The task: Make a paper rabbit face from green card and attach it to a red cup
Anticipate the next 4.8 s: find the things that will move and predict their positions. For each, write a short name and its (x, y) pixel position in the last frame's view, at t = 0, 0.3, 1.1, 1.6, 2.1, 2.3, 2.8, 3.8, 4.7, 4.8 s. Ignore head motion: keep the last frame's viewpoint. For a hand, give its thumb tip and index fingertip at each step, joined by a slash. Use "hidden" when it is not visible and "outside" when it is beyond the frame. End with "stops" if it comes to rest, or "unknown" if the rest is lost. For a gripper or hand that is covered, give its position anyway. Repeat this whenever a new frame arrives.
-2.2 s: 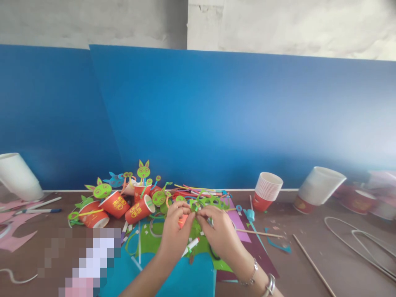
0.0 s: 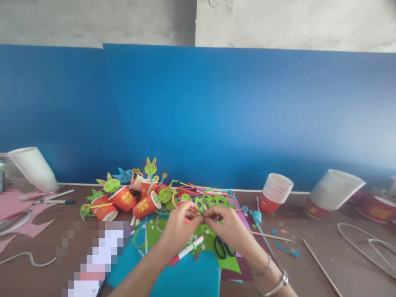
red cup with green rabbit face and straw arms: (187, 219) (186, 218) (198, 238) (199, 237) (199, 239) (200, 242) (193, 236) (179, 223) (177, 219) (177, 219)
small green paper rabbit ear: (202, 212) (212, 203) (220, 201) (219, 201) (220, 202) (219, 203) (206, 196) hidden hidden hidden
thin white double-sided tape ring: hidden (232, 228) (232, 228) (232, 228) (232, 228) (232, 228) (232, 228) (232, 228) (227, 222) (226, 221)
left hand: (200, 216)/(200, 212) (184, 205)/(175, 200) (193, 248)/(188, 202) (194, 247)/(191, 202) (194, 249)/(192, 204) (197, 252)/(195, 205) (195, 237)/(191, 203) (178, 206)/(172, 191) (196, 217)/(197, 213) (198, 220)/(202, 215)
right hand: (208, 219)/(202, 220) (212, 208)/(212, 208) (222, 200)/(223, 202) (220, 202)/(222, 203) (219, 207)/(218, 200) (219, 208)/(217, 199) (226, 198)/(220, 195) (199, 254)/(199, 250) (230, 229)/(224, 228) (226, 225)/(223, 228)

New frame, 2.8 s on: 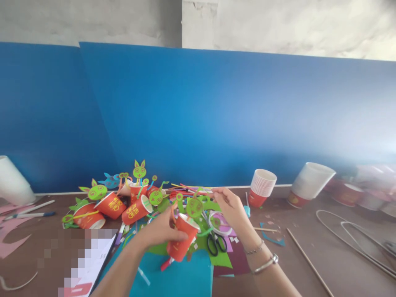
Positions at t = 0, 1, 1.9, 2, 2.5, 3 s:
red cup with green rabbit face and straw arms: (183, 237) (168, 226) (163, 220) stops
thin white double-sided tape ring: (220, 223) (220, 223) (217, 220) (216, 219) (201, 207) (199, 209)
left hand: (186, 237)/(182, 204) (168, 208)/(162, 193) (186, 218)/(188, 214) (189, 220)/(192, 215) (194, 224)/(201, 206) (193, 216)/(191, 203)
right hand: (215, 196)/(210, 194) (192, 254)/(192, 250) (221, 226)/(216, 225) (217, 223)/(214, 225) (204, 213)/(202, 216) (202, 216)/(197, 218)

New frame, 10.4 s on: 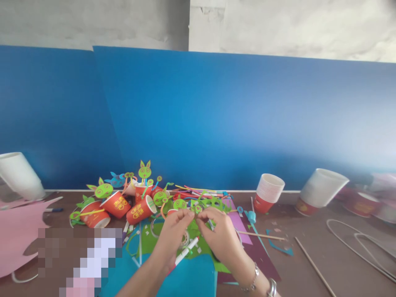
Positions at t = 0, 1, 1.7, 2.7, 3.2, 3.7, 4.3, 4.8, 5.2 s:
red cup with green rabbit face and straw arms: (174, 217) (174, 217) (187, 226) (193, 229) (193, 230) (195, 231) (198, 228) (200, 222) (190, 210)
small green paper rabbit ear: (196, 212) (196, 213) (212, 202) (212, 200) (213, 200) (213, 201) (211, 198) (198, 185) (188, 176)
left hand: (195, 211)/(195, 220) (191, 213)/(189, 212) (191, 235)/(176, 197) (198, 242)/(182, 198) (199, 242)/(182, 198) (200, 246)/(184, 199) (198, 241)/(184, 199) (205, 235)/(194, 209) (197, 215)/(184, 202)
right hand: (200, 220)/(197, 227) (201, 215)/(200, 221) (214, 202)/(216, 205) (215, 202)/(218, 205) (214, 202)/(216, 204) (213, 203)/(218, 197) (213, 200)/(212, 204) (217, 197)/(215, 204) (214, 198)/(208, 201)

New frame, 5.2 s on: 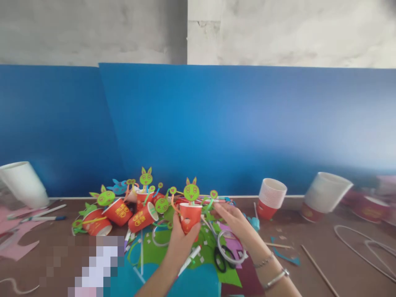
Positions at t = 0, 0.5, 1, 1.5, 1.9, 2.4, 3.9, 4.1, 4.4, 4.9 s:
red cup with green rabbit face and straw arms: (190, 217) (181, 212) (180, 210) (183, 212) (183, 213) (196, 224) (137, 191) (134, 194) (131, 202) (130, 205)
small green paper rabbit ear: (195, 181) (178, 175) (176, 172) (180, 175) (183, 174) (201, 181) (134, 162) (139, 164) (135, 173) (135, 174)
small green paper rabbit ear: (188, 181) (171, 178) (170, 175) (174, 178) (176, 176) (194, 181) (128, 165) (132, 165) (129, 174) (129, 175)
black-handled scissors: (221, 249) (221, 249) (224, 244) (222, 239) (225, 249) (211, 253) hidden hidden hidden (234, 253)
thin white double-sided tape ring: (231, 247) (231, 247) (236, 228) stops
green card scrap with cut-out edges: (203, 244) (203, 244) (203, 244) (203, 244) (203, 244) (203, 244) (203, 244) (203, 244) (203, 244) (204, 236)
left hand: (197, 222)/(185, 208) (187, 212)/(181, 205) (185, 211)/(183, 202) (187, 213)/(188, 207) (190, 217)/(187, 207) (203, 234)/(200, 217) (145, 191)/(134, 191) (140, 197)/(124, 191) (140, 197)/(111, 196) (199, 257)/(205, 231)
right hand: (214, 204)/(208, 207) (213, 233)/(209, 236) (236, 247)/(225, 239) (237, 252)/(227, 245) (235, 267)/(226, 249) (214, 275)/(210, 257) (223, 259)/(222, 251) (225, 260)/(223, 251) (226, 260)/(223, 237) (227, 227)/(218, 223)

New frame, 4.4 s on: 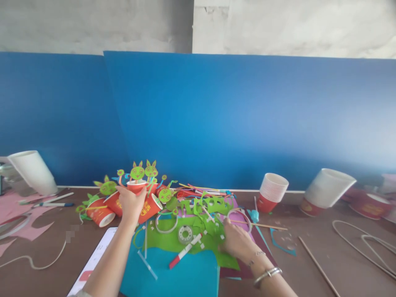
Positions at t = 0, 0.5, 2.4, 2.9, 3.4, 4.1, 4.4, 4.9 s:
small clear tape roll: (185, 234) (185, 234) (185, 234) (185, 224) (174, 261) (174, 271) (174, 274) (168, 273)
white marker with red cap: (186, 250) (186, 250) (186, 250) (186, 250) (186, 250) (186, 250) (174, 239) (168, 230)
green card sheet: hidden hidden outside (210, 285) stops
green card scrap with cut-out edges: (199, 230) (206, 227) (204, 210) stops
left hand: (145, 187)/(118, 185) (201, 244)/(207, 220) outside outside/(212, 292) outside (153, 251)/(164, 241) (185, 290)/(185, 257) (176, 283)/(181, 257)
right hand: (227, 248)/(224, 227) (228, 218)/(220, 214) (196, 261)/(187, 255) (185, 226)/(185, 212) (183, 264)/(177, 237) (180, 286)/(174, 254) (189, 239)/(183, 237) (175, 230)/(171, 230)

